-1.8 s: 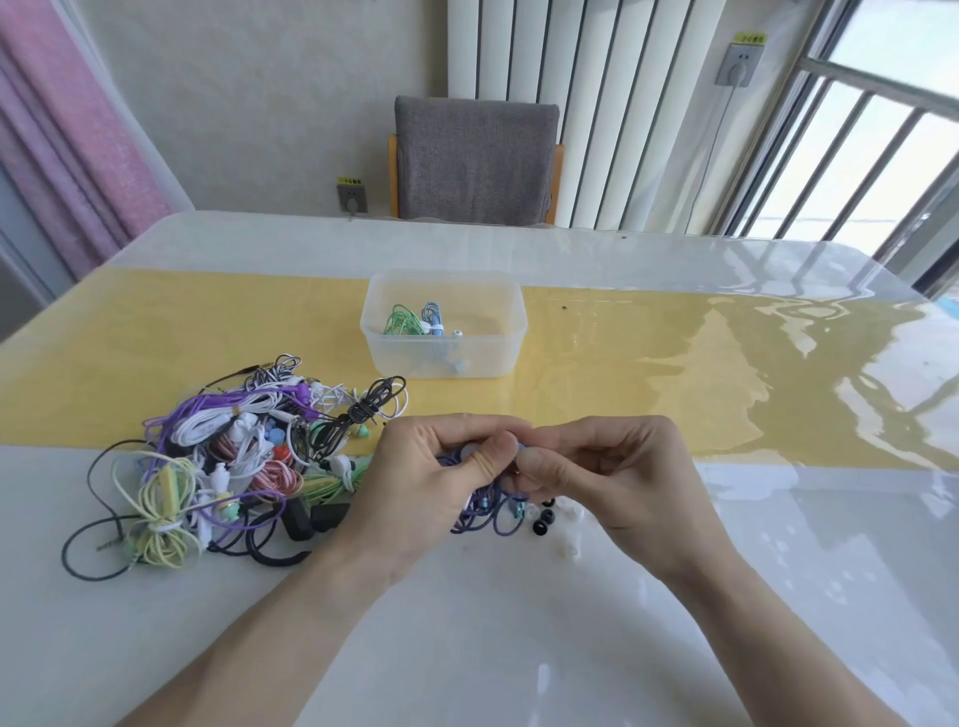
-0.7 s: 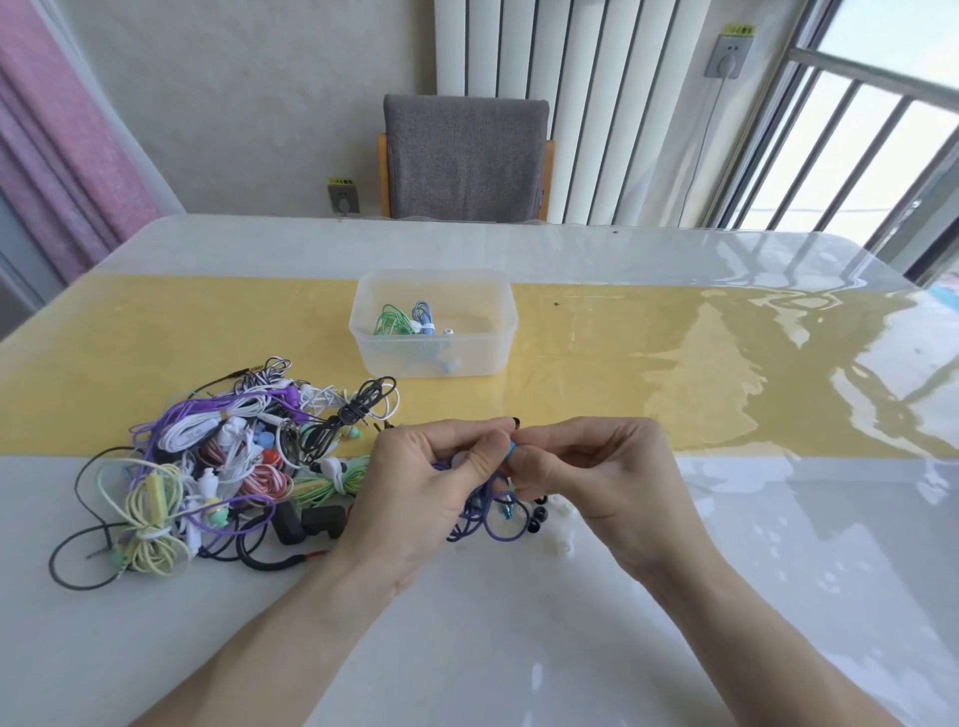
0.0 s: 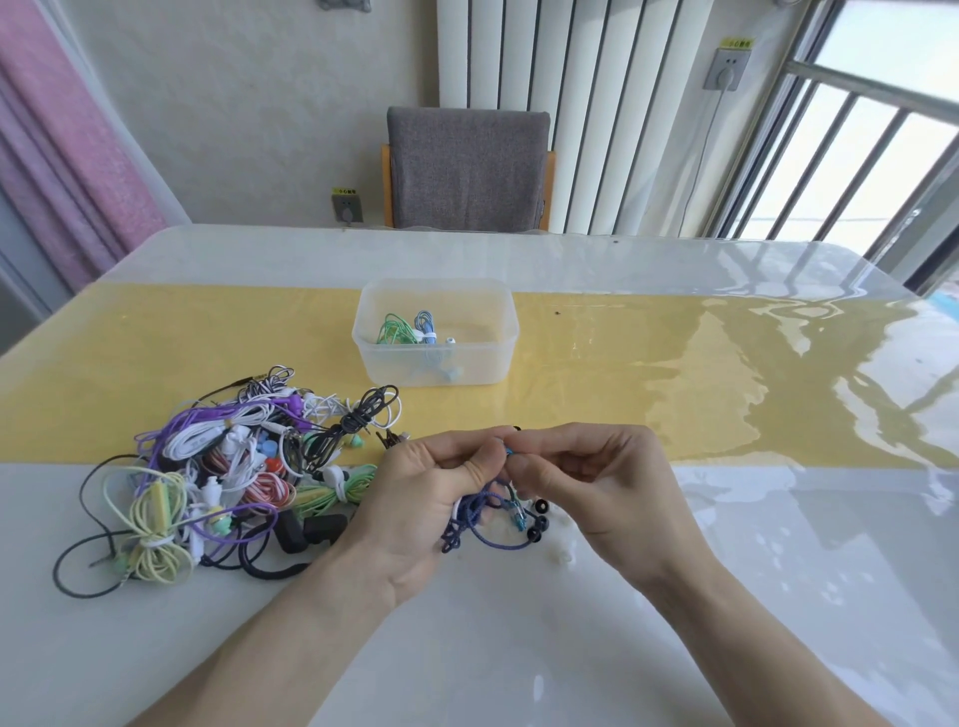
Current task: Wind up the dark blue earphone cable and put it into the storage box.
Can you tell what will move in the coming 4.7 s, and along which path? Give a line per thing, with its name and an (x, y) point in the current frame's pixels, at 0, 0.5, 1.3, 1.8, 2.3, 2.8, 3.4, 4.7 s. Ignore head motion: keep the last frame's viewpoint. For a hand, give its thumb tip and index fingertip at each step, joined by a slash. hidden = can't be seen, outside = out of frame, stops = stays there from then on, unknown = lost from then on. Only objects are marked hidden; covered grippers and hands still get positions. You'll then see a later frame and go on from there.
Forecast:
dark blue earphones: (475, 513) (473, 514) (473, 520) (471, 510) (473, 506) (479, 506) (464, 502) (467, 491)
blue ear tip: (509, 451) (513, 451) (511, 449) (518, 449) (513, 455) (522, 459) (492, 427) (484, 441)
left hand: (503, 452)/(517, 444) (508, 453)/(526, 453) (516, 470)/(503, 454) (520, 469)/(499, 451) (523, 472)/(504, 463) (526, 475)/(513, 454) (491, 430)/(512, 426) (480, 431)/(511, 417)
right hand: (518, 464)/(507, 446) (523, 460)/(509, 447) (516, 462)/(509, 450) (528, 456)/(518, 452) (526, 456)/(505, 457) (535, 466)/(521, 463) (602, 501)/(598, 492) (504, 451)/(500, 441)

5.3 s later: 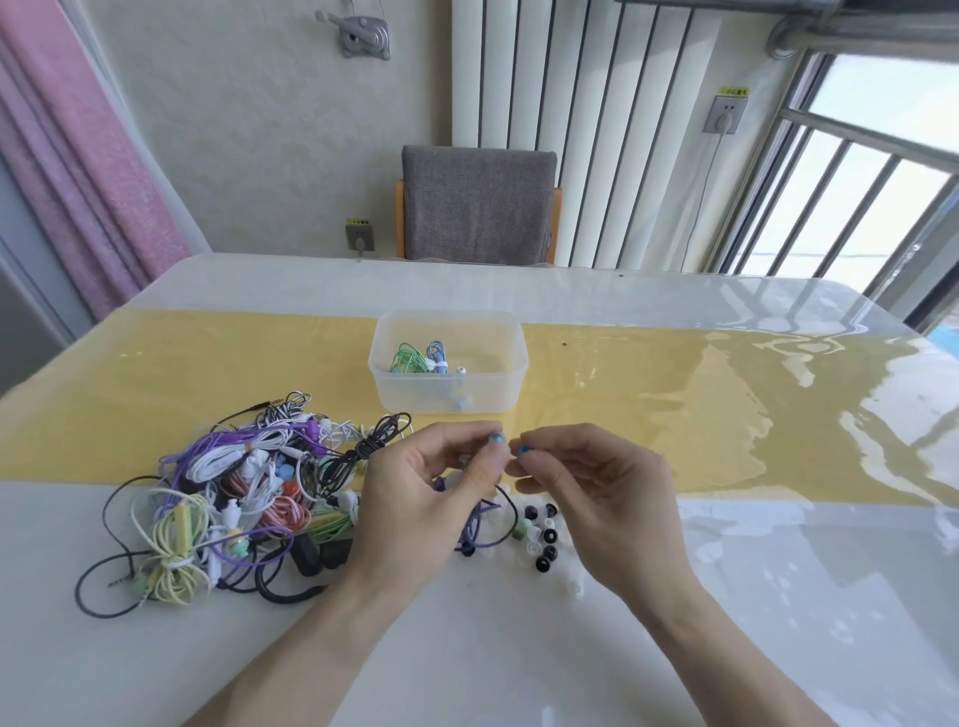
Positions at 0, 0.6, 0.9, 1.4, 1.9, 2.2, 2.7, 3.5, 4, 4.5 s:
dark blue earphones: (474, 517) (459, 528) (479, 527) (488, 526) (489, 522) (482, 520) (476, 520) (487, 537) stops
blue ear tip: (482, 476) (467, 482) (496, 488) (497, 488) hidden hidden hidden (498, 497) stops
blue ear tip: (523, 448) (535, 443) (533, 438) (506, 450) (507, 452) (502, 452) (487, 453) (511, 468) (518, 467) (519, 474)
left hand: (503, 450)/(503, 434) (486, 451)/(504, 458) (498, 454)/(497, 447) (489, 457)/(482, 456) (493, 458)/(489, 456) (480, 454)/(480, 448) (474, 445)/(477, 446) (497, 457)/(500, 463) (497, 457)/(497, 457) (509, 460)/(512, 462)
right hand: (527, 459)/(522, 451) (545, 442)/(531, 433) (543, 440)/(536, 441) (510, 470)/(508, 457) (511, 459)/(506, 458) (496, 472)/(503, 464) (498, 468)/(493, 464) (520, 469)/(512, 467) (528, 475)/(517, 474) (528, 484)/(524, 478)

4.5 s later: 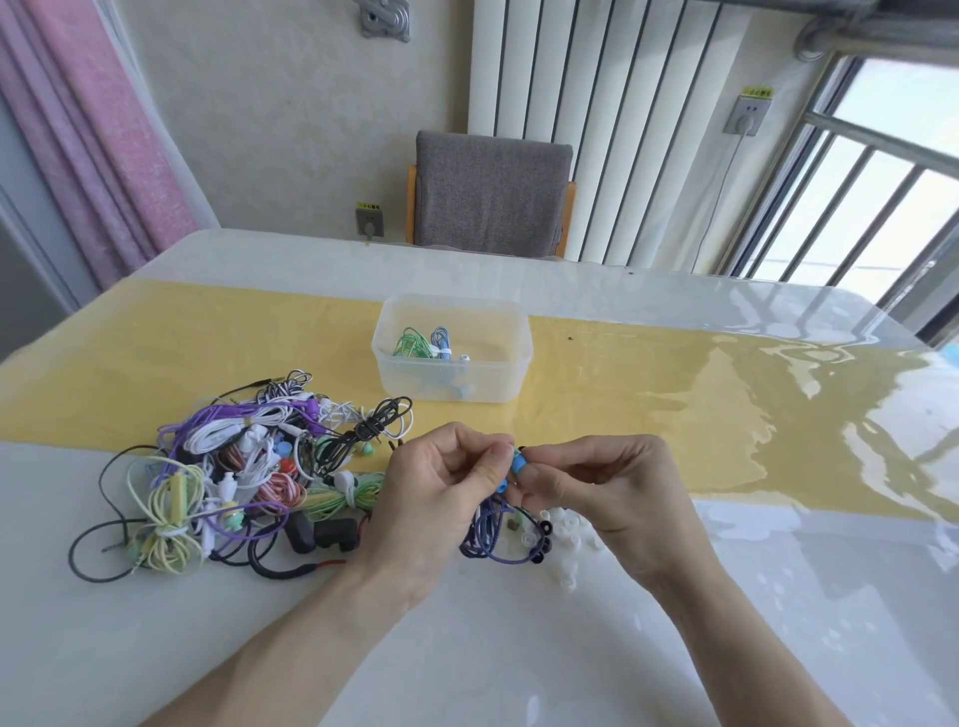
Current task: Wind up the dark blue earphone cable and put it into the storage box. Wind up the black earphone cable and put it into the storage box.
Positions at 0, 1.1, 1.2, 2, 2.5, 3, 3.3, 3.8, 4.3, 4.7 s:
dark blue earphones: (489, 525) (477, 525) (477, 521) (486, 513) (459, 449) (479, 347) (485, 346) (496, 344) stops
black earphones: (364, 429) (364, 429) (364, 429) (364, 429) (364, 429) (364, 429) (368, 395) (335, 310) (420, 348) (436, 427)
blue ear tip: (518, 463) (518, 460) (517, 457) (515, 448) (459, 398) hidden hidden hidden hidden hidden
left hand: (509, 448)/(512, 450) (514, 452)/(509, 474) (515, 450)/(508, 467) (504, 443)/(498, 448) (449, 389)/(460, 381) (370, 423)/(372, 368) (379, 406)/(368, 396) (354, 327)/(361, 316) (416, 336)/(448, 318) (457, 398)/(458, 403)
right hand: (527, 473)/(523, 467) (534, 458)/(522, 468) (529, 455)/(521, 463) (520, 451)/(517, 455) (451, 421)/(439, 382) (472, 308)/(477, 304) (457, 297)/(445, 282) (446, 369)/(429, 357) (468, 421)/(469, 437) (551, 408)/(546, 390)

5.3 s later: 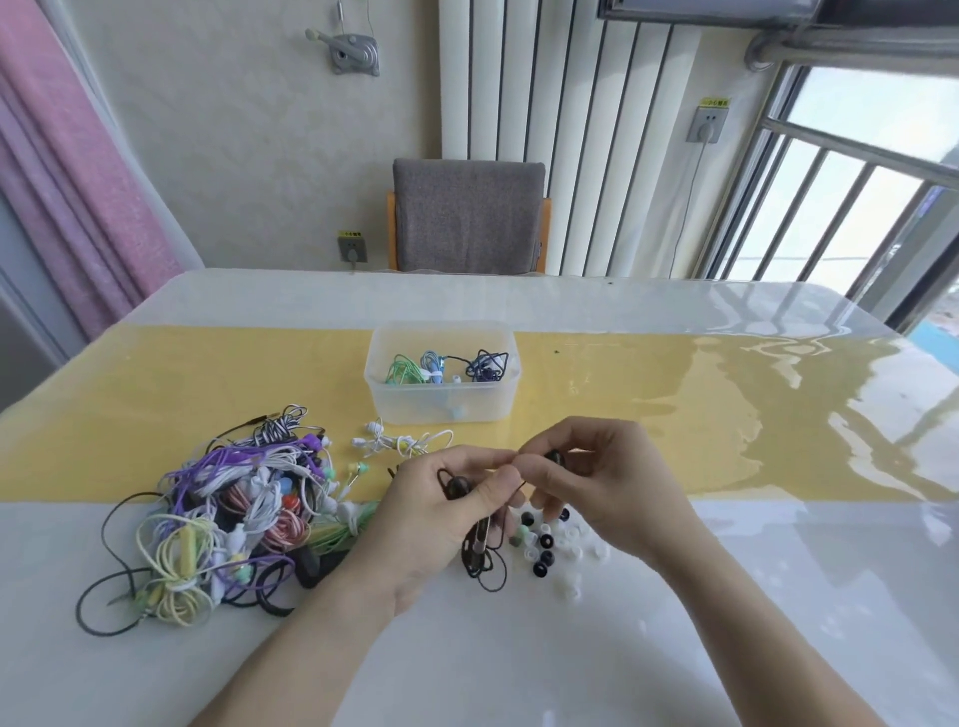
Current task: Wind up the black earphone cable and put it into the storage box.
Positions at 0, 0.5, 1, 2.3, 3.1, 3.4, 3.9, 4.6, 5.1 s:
black earphones: (477, 522) (463, 512) (469, 517) (445, 523) (469, 522) (466, 517) (475, 517) (477, 530) (470, 513)
left hand: (516, 472)/(522, 462) (495, 472)/(507, 450) (495, 463)/(518, 438) (459, 455)/(485, 446) (481, 438)/(501, 437) (489, 444)/(502, 438) (484, 445)/(497, 445) (494, 458)/(506, 462) (478, 442)/(491, 431)
right hand: (514, 467)/(527, 467) (555, 458)/(546, 453) (498, 465)/(519, 462) (521, 456)/(509, 454) (517, 467)/(509, 460) (521, 467)/(515, 457) (511, 462)/(507, 464) (519, 472)/(513, 474) (513, 455)/(507, 435)

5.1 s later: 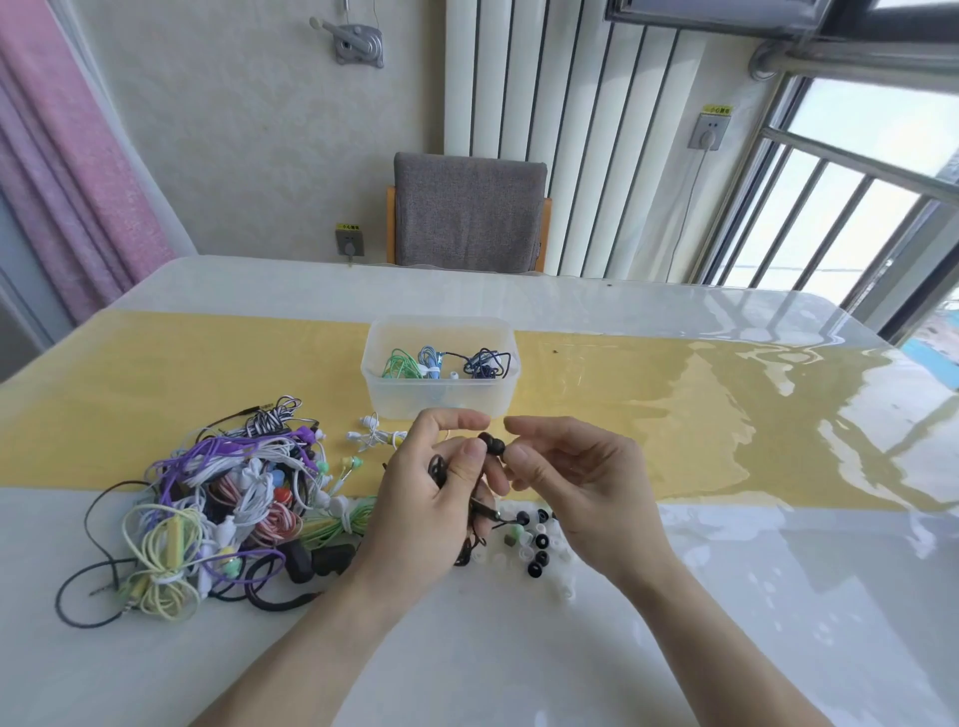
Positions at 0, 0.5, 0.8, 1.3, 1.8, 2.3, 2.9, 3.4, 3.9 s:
black earphones: (470, 510) (460, 514) (452, 505) (451, 507) (443, 517) (442, 530) (441, 534) (444, 524) (443, 523)
black ear tip: (496, 447) (471, 436) (460, 429) hidden hidden hidden hidden hidden hidden
black ear tip: (523, 517) (523, 517) (523, 517) (523, 517) (523, 517) (525, 519) (529, 471) (516, 459) (513, 467)
left hand: (477, 438)/(491, 428) (463, 430)/(480, 429) (457, 431)/(469, 421) (498, 450)/(500, 441) (482, 445)/(485, 454) (485, 455)/(503, 467) (489, 458)/(507, 466) (497, 451)/(503, 456) (494, 452)/(500, 469)
right hand: (513, 453)/(507, 432) (491, 485)/(497, 464) (539, 432)/(532, 453) (503, 458)/(506, 463) (535, 462)/(528, 464) (524, 503)/(514, 496) (531, 460)/(533, 461) (519, 482)/(523, 464) (523, 474)/(514, 467)

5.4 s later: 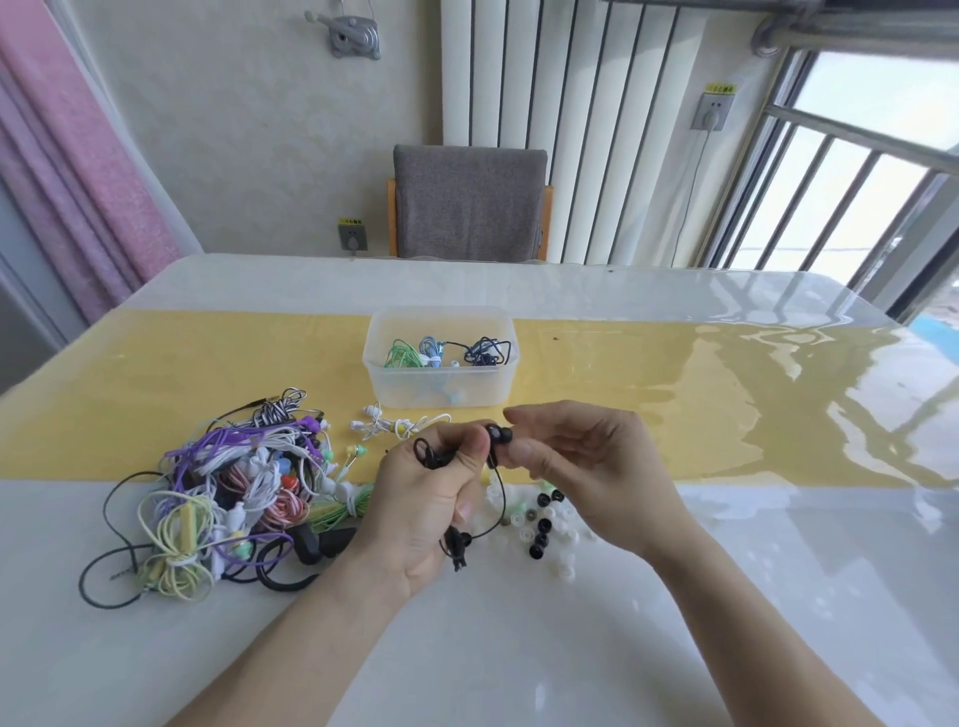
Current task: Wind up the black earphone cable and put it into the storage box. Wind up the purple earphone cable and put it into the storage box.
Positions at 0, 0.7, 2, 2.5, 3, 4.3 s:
black earphones: (453, 502) (453, 503) (438, 449) (423, 336) (419, 348) hidden
purple earphones: (241, 435) (241, 435) (241, 435) (241, 435) (277, 438) (386, 285)
left hand: (486, 435)/(495, 443) (490, 432)/(497, 450) (411, 376)/(439, 404) (443, 365)/(435, 325) (275, 456)/(246, 447) (309, 179)/(329, 185)
right hand: (514, 448)/(508, 425) (516, 442)/(512, 443) (429, 506)/(428, 418) (436, 349)/(422, 333) (422, 331)/(423, 309) (383, 363)/(368, 365)

